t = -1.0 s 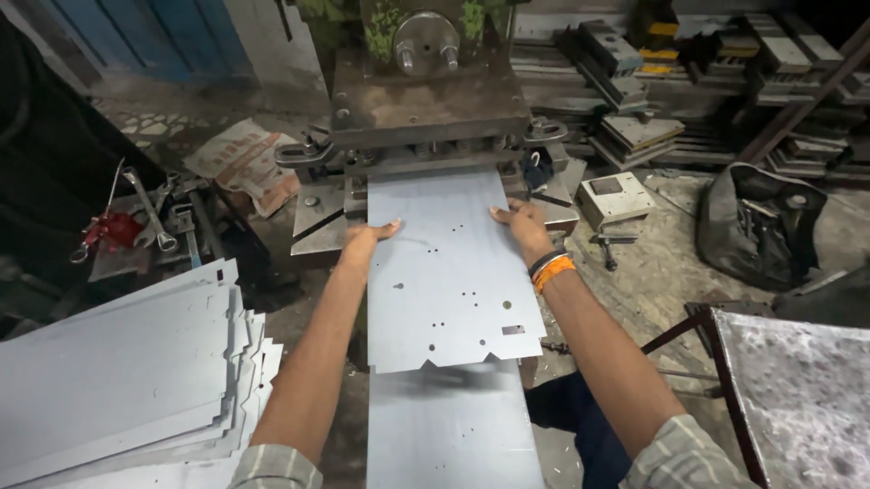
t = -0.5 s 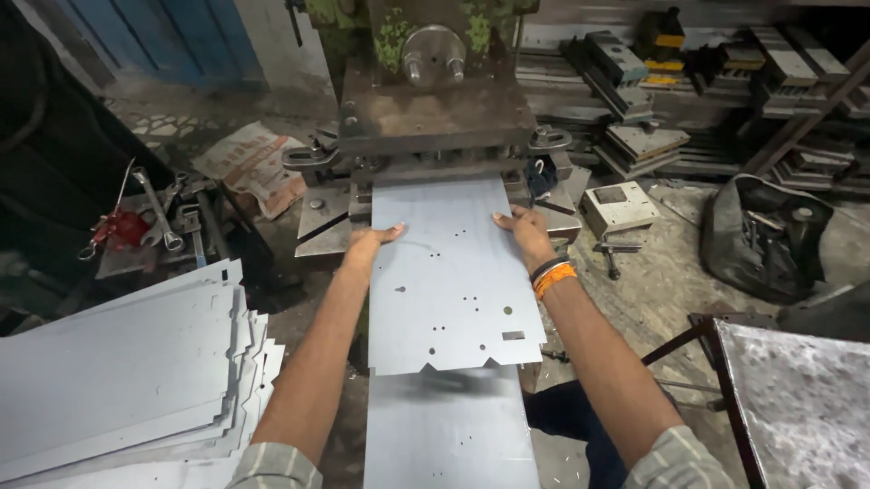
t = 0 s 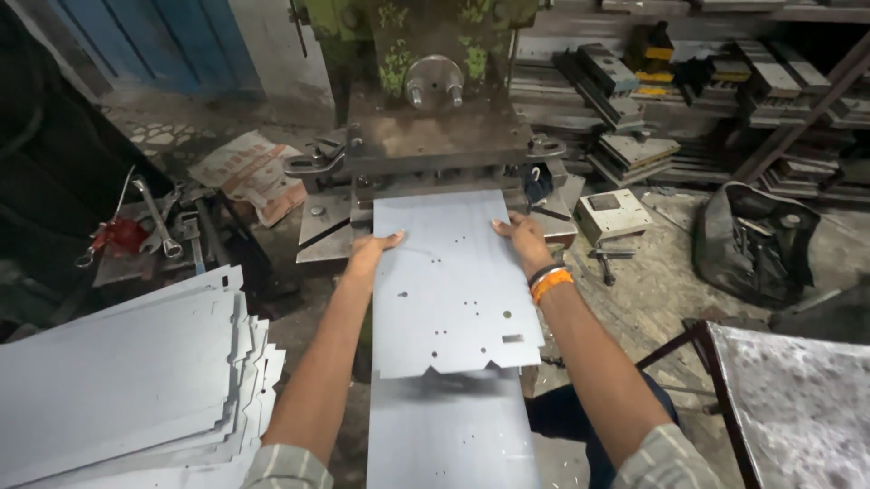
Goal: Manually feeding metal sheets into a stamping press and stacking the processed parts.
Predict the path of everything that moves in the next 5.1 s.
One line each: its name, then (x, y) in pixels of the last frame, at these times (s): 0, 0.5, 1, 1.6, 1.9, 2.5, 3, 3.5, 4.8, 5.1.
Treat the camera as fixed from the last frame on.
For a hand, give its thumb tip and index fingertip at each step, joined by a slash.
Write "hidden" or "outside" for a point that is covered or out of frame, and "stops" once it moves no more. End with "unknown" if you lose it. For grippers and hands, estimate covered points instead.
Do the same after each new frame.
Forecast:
perforated grey metal sheet: (447, 269) (462, 455) outside (462, 442) stops
perforated grey metal sheet: (98, 380) (98, 380) (98, 380) (24, 416) (25, 418) (90, 428) (248, 431) (399, 386) (440, 280) (446, 284)
left hand: (403, 238)/(390, 237) (415, 386)/(386, 359) (410, 441)/(405, 414) (249, 402)/(229, 390) (177, 374)/(128, 370) (113, 484)/outside outside/(142, 488) (353, 469)/(335, 435) (393, 253)/(383, 247) (399, 254)/(389, 249)
right hand: (490, 222)/(495, 214) (519, 362)/(526, 333) (538, 422)/(543, 389) (359, 412)/(350, 399) (279, 386)/(282, 379) (250, 412)/(283, 394) (406, 368)/(376, 386) (477, 407)/(480, 377) (496, 237)/(498, 225) (497, 238)/(500, 230)

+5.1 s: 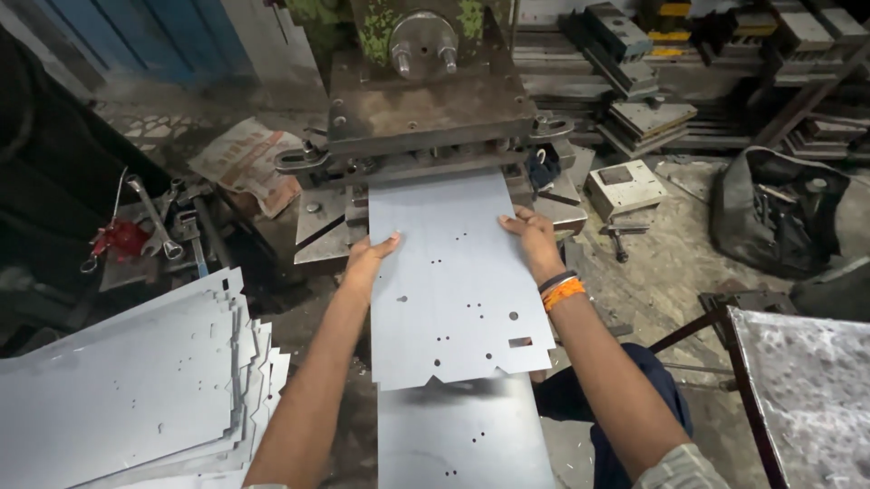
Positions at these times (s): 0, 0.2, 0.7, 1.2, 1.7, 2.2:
perforated grey metal sheet: (450, 266) (451, 263) (449, 259) (450, 263) (445, 272) (464, 402)
left hand: (400, 239)/(391, 234) (398, 240)/(389, 235) (403, 233)/(392, 229) (403, 236)/(393, 231) (402, 248)/(382, 239) (407, 473)/(402, 442)
right hand: (498, 218)/(501, 210) (500, 217)/(502, 209) (495, 215)/(500, 206) (495, 217)/(499, 209) (502, 232)/(507, 219) (547, 443)/(542, 406)

